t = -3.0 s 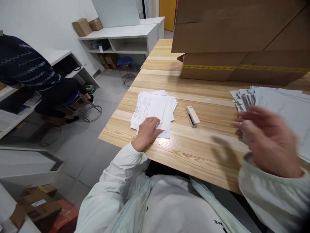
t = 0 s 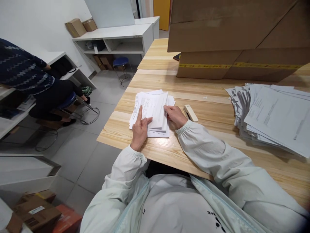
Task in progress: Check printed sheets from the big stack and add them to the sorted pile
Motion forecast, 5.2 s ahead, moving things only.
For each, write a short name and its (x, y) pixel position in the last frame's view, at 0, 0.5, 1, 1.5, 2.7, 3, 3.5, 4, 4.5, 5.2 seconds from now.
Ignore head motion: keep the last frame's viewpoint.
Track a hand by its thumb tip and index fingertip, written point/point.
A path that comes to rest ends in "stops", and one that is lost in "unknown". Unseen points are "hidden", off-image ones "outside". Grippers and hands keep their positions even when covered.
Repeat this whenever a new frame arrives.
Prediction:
white sheets printed with tables: (154, 111) (148, 107) (149, 104) (150, 105) (146, 107) (151, 108) (151, 107) (150, 107) (153, 105) (169, 138)
left hand: (146, 117)/(143, 108) (158, 112)/(153, 116) (153, 110)/(152, 114) (153, 109)/(152, 114) (149, 112)/(146, 107) (150, 109)/(151, 110) (152, 109)/(152, 111) (150, 109)/(151, 112) (146, 106)/(141, 100) (160, 132)/(155, 122)
right hand: (161, 106)/(163, 113) (155, 112)/(155, 112) (157, 112)/(155, 112) (159, 110)/(161, 117) (154, 116)/(151, 110) (156, 115)/(152, 110) (156, 115)/(152, 110) (157, 113)/(152, 110) (154, 116)/(158, 102) (183, 141)/(186, 122)

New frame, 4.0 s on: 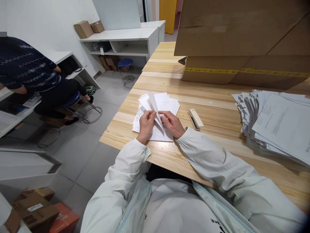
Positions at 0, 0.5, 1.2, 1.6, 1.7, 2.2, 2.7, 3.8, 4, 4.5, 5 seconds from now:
white sheets printed with tables: (155, 110) (158, 107) (174, 143) (177, 146) (178, 146) (178, 148) (184, 156) (185, 153) (184, 154) (186, 151) (210, 132)
left hand: (155, 112)/(156, 115) (151, 109)/(146, 102) (165, 136)/(160, 125) (167, 140)/(162, 129) (167, 140)/(162, 130) (167, 142)/(162, 132) (172, 147)/(169, 141) (155, 138)/(168, 131) (163, 143)/(171, 131) (168, 142)/(162, 128) (179, 141)/(180, 132)
right hand: (162, 117)/(157, 113) (158, 119)/(163, 105) (188, 146)/(192, 127) (189, 144)/(195, 126) (189, 144)/(194, 128) (191, 144)/(198, 127) (193, 138)/(197, 123) (201, 136)/(193, 137) (203, 134)/(196, 138) (204, 133)/(197, 135) (218, 141)/(235, 120)

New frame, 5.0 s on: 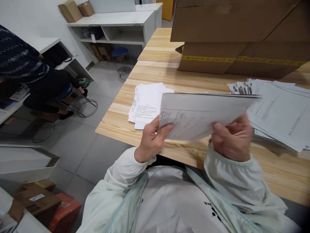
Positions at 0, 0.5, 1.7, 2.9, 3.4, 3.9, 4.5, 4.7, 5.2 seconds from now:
white sheets printed with tables: (201, 115) (203, 124) (214, 139) (196, 144) (232, 128) (276, 108) stops
white sheets with a text paragraph: (149, 108) (149, 108) (149, 108) (149, 108) (149, 108) (149, 108) (152, 104) (152, 103) (152, 100)
left hand: (172, 126)/(174, 118) (180, 127)/(179, 122) (192, 136)/(200, 132) (177, 146)/(182, 142) (169, 128)/(173, 124) (158, 125)/(158, 118) (159, 124)/(158, 118) (156, 119)/(156, 119) (151, 116)/(149, 118)
right hand: (209, 124)/(226, 104) (206, 126)/(209, 120) (254, 139)/(255, 129) unknown

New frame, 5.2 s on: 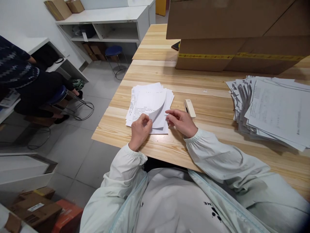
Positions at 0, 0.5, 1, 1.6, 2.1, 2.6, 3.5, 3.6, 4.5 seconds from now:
white sheets with a text paragraph: (151, 109) (148, 106) (148, 107) (150, 107) (170, 124) (203, 138) (231, 134) (216, 156) (212, 142)
left hand: (149, 120)/(148, 123) (152, 115)/(150, 118) (151, 114)/(147, 116) (152, 115)/(152, 120) (137, 124)/(142, 113) (178, 135)/(182, 131) (195, 137)/(192, 124) (193, 144)/(184, 121) (191, 135)/(196, 130)
right hand: (167, 117)/(165, 115) (155, 112)/(152, 104) (154, 114)/(153, 105) (157, 110)/(157, 115) (178, 132)/(177, 128) (206, 134)/(209, 133) (228, 136)/(233, 131) (230, 140)/(231, 130) (242, 131)/(240, 121)

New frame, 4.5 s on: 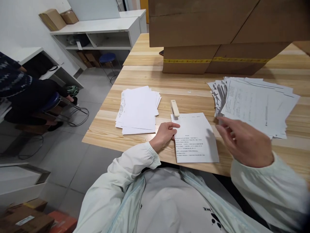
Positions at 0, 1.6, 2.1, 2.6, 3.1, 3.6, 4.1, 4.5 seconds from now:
white sheets with a text paragraph: (194, 137) hidden (261, 108) (252, 106) stops
left hand: (176, 133)/(180, 128) (219, 113)/(232, 106) (237, 103)/(224, 100) (169, 125)/(170, 118) (143, 124)/(145, 122) (142, 118)/(144, 120) (147, 118)/(143, 116) (146, 117)/(143, 116)

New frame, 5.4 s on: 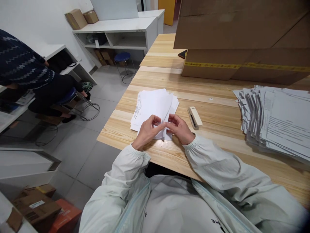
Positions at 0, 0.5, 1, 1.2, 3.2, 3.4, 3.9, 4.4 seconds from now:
white sheets with a blank face: (156, 113) (131, 107) (162, 114) (168, 115) outside (271, 173) (229, 169) (230, 163)
left hand: (165, 123)/(162, 123) (125, 115)/(124, 119) (168, 129)/(168, 129) (151, 123)/(148, 120) (217, 174)/(218, 168) (211, 157)/(212, 153) (203, 160)/(205, 158) (198, 150)/(202, 147)
right hand: (163, 123)/(165, 115) (167, 126)/(168, 111) (168, 115)/(170, 126) (171, 123)/(171, 125) unknown

